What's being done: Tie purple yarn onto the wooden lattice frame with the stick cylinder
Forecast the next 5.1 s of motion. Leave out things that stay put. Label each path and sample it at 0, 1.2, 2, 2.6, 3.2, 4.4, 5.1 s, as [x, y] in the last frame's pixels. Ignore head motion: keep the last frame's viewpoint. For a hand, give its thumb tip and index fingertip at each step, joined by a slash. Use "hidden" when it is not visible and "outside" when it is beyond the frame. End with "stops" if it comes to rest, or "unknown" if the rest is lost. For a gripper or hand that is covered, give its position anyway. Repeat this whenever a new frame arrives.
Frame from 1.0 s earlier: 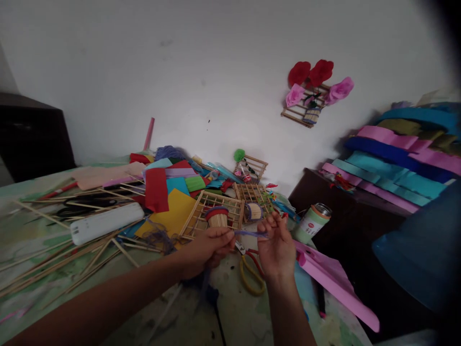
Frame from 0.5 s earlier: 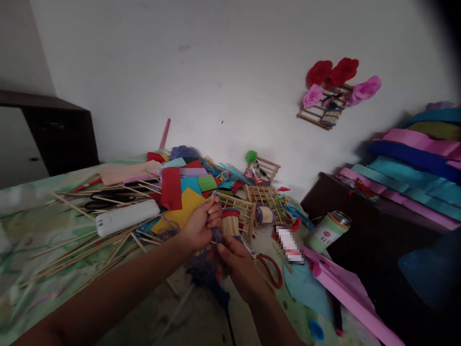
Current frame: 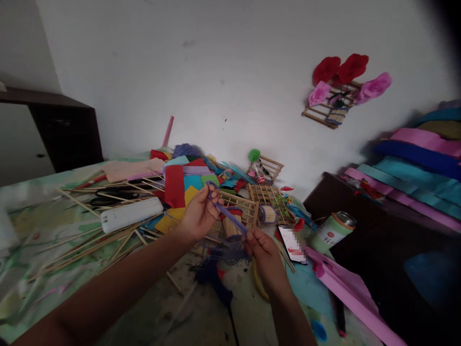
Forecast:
purple yarn bundle: [230, 223] [237, 249] [245, 244] [245, 245] [244, 245] [248, 244] [240, 237]
left hand: [206, 185]/[211, 188] [242, 238]/[243, 245] [252, 233]/[249, 240] [254, 232]/[248, 237] [251, 231]/[248, 236] [251, 231]/[246, 235] [245, 223]/[241, 225]
right hand: [246, 231]/[243, 244] [244, 241]/[241, 234] [253, 236]/[256, 225] [254, 234]/[255, 225] [254, 239]/[257, 224] [261, 230]/[258, 223] [243, 239]/[240, 226]

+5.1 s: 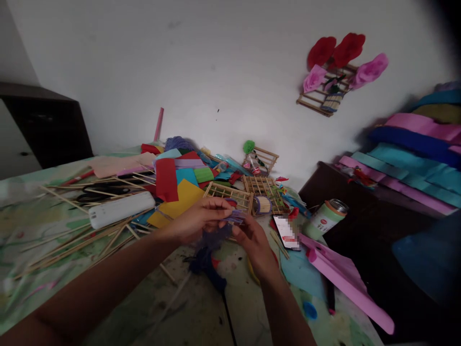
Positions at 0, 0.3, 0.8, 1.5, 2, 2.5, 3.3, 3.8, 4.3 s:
purple yarn bundle: [229, 226] [220, 222] [229, 227] [231, 239] [235, 240] [254, 222] [223, 244] [217, 235] [215, 235]
red and yellow scissors: [251, 268] [251, 268] [251, 268] [251, 268] [251, 268] [251, 268] [251, 268] [250, 245] [250, 248]
left hand: [234, 212]/[230, 214] [224, 206]/[223, 204] [226, 205]/[223, 203] [242, 217]/[238, 223] [242, 222]/[233, 233] [216, 213]/[204, 218] [231, 226]/[230, 232] [230, 212]/[225, 222] [227, 209]/[229, 219]
right hand: [232, 228]/[229, 216] [228, 226]/[223, 236] [251, 219]/[244, 220] [237, 231]/[241, 211] [251, 219]/[248, 222] [309, 211]/[309, 213] [230, 229]/[229, 224] [251, 247]/[249, 240] [260, 265]/[257, 247]

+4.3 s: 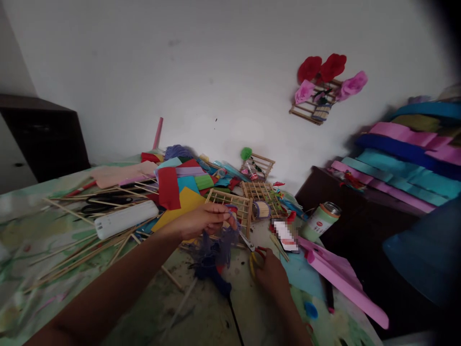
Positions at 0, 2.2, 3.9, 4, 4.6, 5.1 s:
purple yarn bundle: [223, 240] [223, 246] [210, 214] [204, 219] [178, 205] [192, 212]
red and yellow scissors: [253, 253] [246, 277] [216, 294] stops
left hand: [232, 216]/[234, 226] [236, 230]/[232, 242] [217, 194]/[218, 201] [213, 190]/[214, 197] [182, 174]/[185, 182] [194, 182]/[195, 186]
right hand: [262, 268]/[259, 251] [236, 270]/[232, 259] [201, 223]/[199, 227] [208, 227]/[208, 236] [252, 215]/[254, 222] [242, 218]/[247, 215]

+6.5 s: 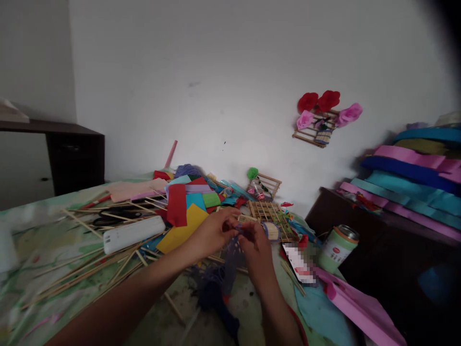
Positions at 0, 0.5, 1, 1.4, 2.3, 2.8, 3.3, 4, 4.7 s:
purple yarn bundle: [232, 252] [235, 253] [224, 261] [226, 257] [225, 251] [226, 253] [231, 248] [229, 250] [231, 243]
left hand: [236, 232]/[242, 217] [242, 232]/[245, 229] [238, 232]/[241, 235] [237, 233]/[240, 238] [232, 229]/[238, 235] [234, 231]/[242, 235] [232, 228]/[231, 235] [230, 228]/[236, 234] [220, 224]/[212, 231]
right hand: [240, 237]/[240, 229] [248, 226]/[244, 230] [245, 232]/[238, 230] [249, 232]/[243, 235] [242, 233]/[238, 238] [243, 233]/[238, 237] [255, 231]/[250, 235] [244, 228]/[239, 234] [248, 228]/[243, 232]

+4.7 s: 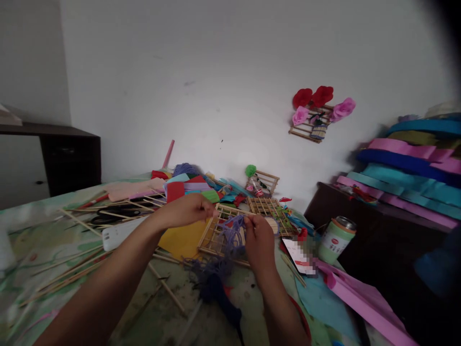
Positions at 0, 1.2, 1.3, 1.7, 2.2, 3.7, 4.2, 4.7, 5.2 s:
purple yarn bundle: [230, 234] [230, 234] [229, 232] [232, 242] [229, 246] [232, 244] [234, 232] [230, 243] [229, 245]
left hand: [219, 214]/[212, 222] [226, 210]/[227, 216] [222, 207]/[224, 212] [229, 210]/[232, 211] [238, 223]/[241, 226] [238, 217]/[239, 218] [229, 209]/[229, 214] [235, 218]/[237, 220] [236, 219]/[239, 221]

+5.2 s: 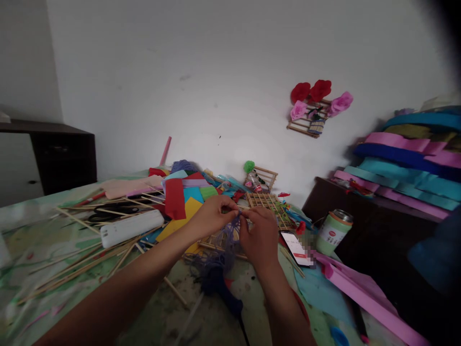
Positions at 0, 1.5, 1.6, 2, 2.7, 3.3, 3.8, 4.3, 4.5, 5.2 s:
purple yarn bundle: [230, 238] [232, 234] [230, 236] [229, 238] [235, 230] [236, 230] [233, 231] [232, 235] [232, 235] [229, 231]
left hand: [236, 213]/[238, 215] [235, 212]/[235, 215] [236, 213]/[236, 215] [234, 214]/[236, 216] [238, 211]/[236, 207] [236, 211]/[236, 201] [237, 210]/[238, 206] [237, 213]/[241, 216] [239, 212]/[243, 212] [230, 208]/[232, 212]
right hand: [243, 216]/[239, 214] [245, 217]/[242, 219] [244, 217]/[240, 219] [243, 218]/[239, 220] [249, 212]/[245, 216] [250, 210]/[246, 213] [247, 215]/[243, 216] [246, 215]/[243, 215] [245, 215]/[242, 217] [243, 217]/[242, 224]

